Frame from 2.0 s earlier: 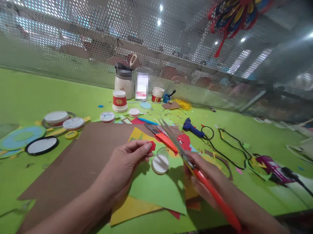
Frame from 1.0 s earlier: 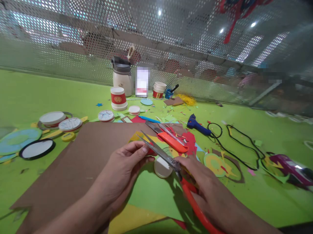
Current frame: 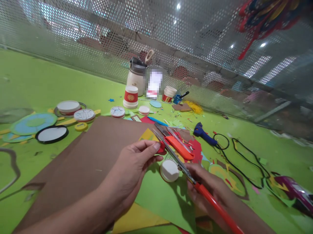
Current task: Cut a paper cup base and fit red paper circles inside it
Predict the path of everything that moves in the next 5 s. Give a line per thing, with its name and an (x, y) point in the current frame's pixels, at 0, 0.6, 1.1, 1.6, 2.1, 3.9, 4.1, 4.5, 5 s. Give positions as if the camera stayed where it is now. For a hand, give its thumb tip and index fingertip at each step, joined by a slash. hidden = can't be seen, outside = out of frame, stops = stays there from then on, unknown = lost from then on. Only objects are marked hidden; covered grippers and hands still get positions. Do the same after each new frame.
large red-handled scissors: (194, 182) (193, 182) (193, 183) (194, 183) (194, 183) (195, 184) (195, 184) (201, 176) (200, 165)
left hand: (164, 144)/(164, 150) (163, 144)/(163, 149) (163, 144)/(163, 149) (163, 143)/(163, 149) (163, 144)/(163, 149) (164, 145)/(164, 150) (164, 146)/(163, 150) (162, 145)/(163, 149) (164, 149)/(161, 139)
right hand: (186, 183)/(179, 172) (184, 187)/(178, 172) (189, 188)/(181, 172) (183, 189)/(178, 170) (184, 188)/(178, 172) (188, 185)/(179, 172) (187, 187)/(178, 172) (197, 184)/(187, 165) (205, 173)/(199, 157)

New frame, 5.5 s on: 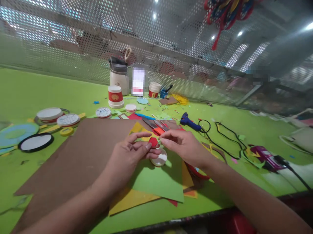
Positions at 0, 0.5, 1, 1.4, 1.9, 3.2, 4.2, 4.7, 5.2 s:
left hand: (156, 142)/(152, 136) (158, 148)/(158, 143) (156, 143)/(154, 146) (157, 144)/(154, 145) (152, 155)/(157, 145) (156, 145)/(156, 148) (156, 144)/(157, 146) (157, 144)/(158, 144) (153, 140)/(152, 144)
right hand: (162, 141)/(159, 142) (159, 140)/(160, 143) (160, 146)/(158, 144) (163, 142)/(159, 143) (161, 142)/(161, 146) (160, 142)/(159, 147) (160, 143)/(159, 147) (159, 145)/(158, 146) (175, 142)/(173, 145)

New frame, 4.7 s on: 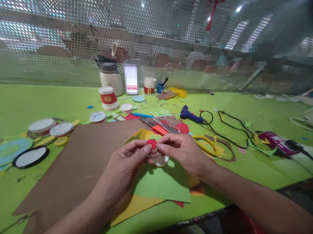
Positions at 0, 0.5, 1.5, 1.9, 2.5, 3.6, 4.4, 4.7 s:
large red-handled scissors: hidden (188, 152) (199, 146) (189, 165) (188, 164) (192, 166) stops
small red paper circle: (152, 145) (148, 144) (143, 141) (147, 146) stops
left hand: (154, 146)/(156, 146) (149, 142)/(149, 146) (146, 139)/(145, 141) (149, 143)/(148, 147) (150, 144)/(151, 147) (151, 143)/(150, 147) (150, 142)/(148, 145) (150, 142)/(148, 146)
right hand: (156, 147)/(156, 148) (174, 141)/(172, 144) (200, 150)/(190, 138) (190, 171)/(175, 153) (189, 171)/(174, 154) (192, 177)/(172, 159) (189, 177)/(173, 158) (191, 178)/(171, 160)

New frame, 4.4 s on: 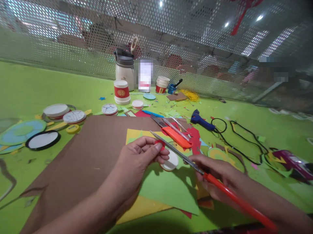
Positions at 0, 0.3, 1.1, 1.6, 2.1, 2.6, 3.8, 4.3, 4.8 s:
large red-handled scissors: (204, 174) (205, 175) (204, 174) (204, 174) (205, 174) (204, 174) (196, 152) (222, 184) (222, 184)
small red paper circle: (160, 146) (160, 145) (160, 146) (160, 146) (160, 146) (160, 146) (158, 137) (168, 144) (172, 151)
left hand: (165, 142)/(162, 145) (165, 142)/(161, 146) (164, 143)/(162, 146) (165, 144)/(162, 146) (165, 144)/(163, 148) (165, 144)/(164, 148) (160, 138)/(159, 138) (168, 145)/(171, 146) (164, 144)/(172, 145)
right hand: (201, 186)/(184, 162) (204, 187)/(183, 164) (205, 187)/(182, 163) (202, 187)/(182, 163) (204, 187)/(182, 163) (204, 185)/(181, 164) (198, 159)/(190, 143) (177, 149)/(172, 148) (175, 153)/(176, 156)

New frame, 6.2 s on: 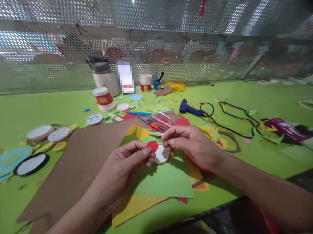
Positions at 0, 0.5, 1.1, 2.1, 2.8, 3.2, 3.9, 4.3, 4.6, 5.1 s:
small red paper circle: (153, 147) (156, 149) (155, 147) (160, 156) stops
left hand: (154, 149)/(154, 153) (154, 151)/(157, 155) (147, 147)/(150, 143) (164, 164)/(165, 148) (161, 162)/(158, 138) (159, 162)/(158, 137) (161, 162)/(158, 139) (160, 162)/(155, 149) stops
right hand: (167, 144)/(163, 142) (159, 149)/(162, 154) (159, 149)/(162, 152) (168, 151)/(166, 155) (164, 155)/(163, 153) (161, 157)/(162, 156) (165, 151)/(163, 147) (170, 176)/(163, 159) (171, 184)/(163, 160) (171, 184)/(162, 159)

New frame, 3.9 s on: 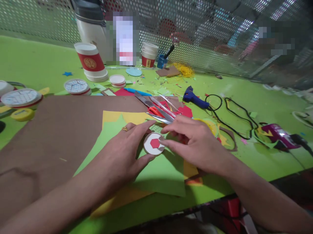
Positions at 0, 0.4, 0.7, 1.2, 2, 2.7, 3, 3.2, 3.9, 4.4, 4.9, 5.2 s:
left hand: (155, 152)/(156, 125) (155, 151)/(149, 136) (155, 151)/(149, 136) (156, 151)/(149, 136) (153, 154)/(155, 146) (148, 162)/(156, 147) (147, 162)/(156, 147) (149, 162)/(158, 147) (148, 167)/(154, 153) (139, 164)/(161, 152) (139, 163)/(162, 152) (142, 163)/(164, 153)
right hand: (162, 141)/(160, 136) (165, 169)/(159, 149) (165, 178)/(159, 150) (164, 177)/(157, 149) (162, 176)/(157, 150) (164, 178)/(160, 151) (165, 177)/(159, 152) (165, 174)/(159, 152) (183, 137)/(172, 120) (197, 106)/(191, 103) (191, 108)/(185, 107) (165, 104)/(166, 103)

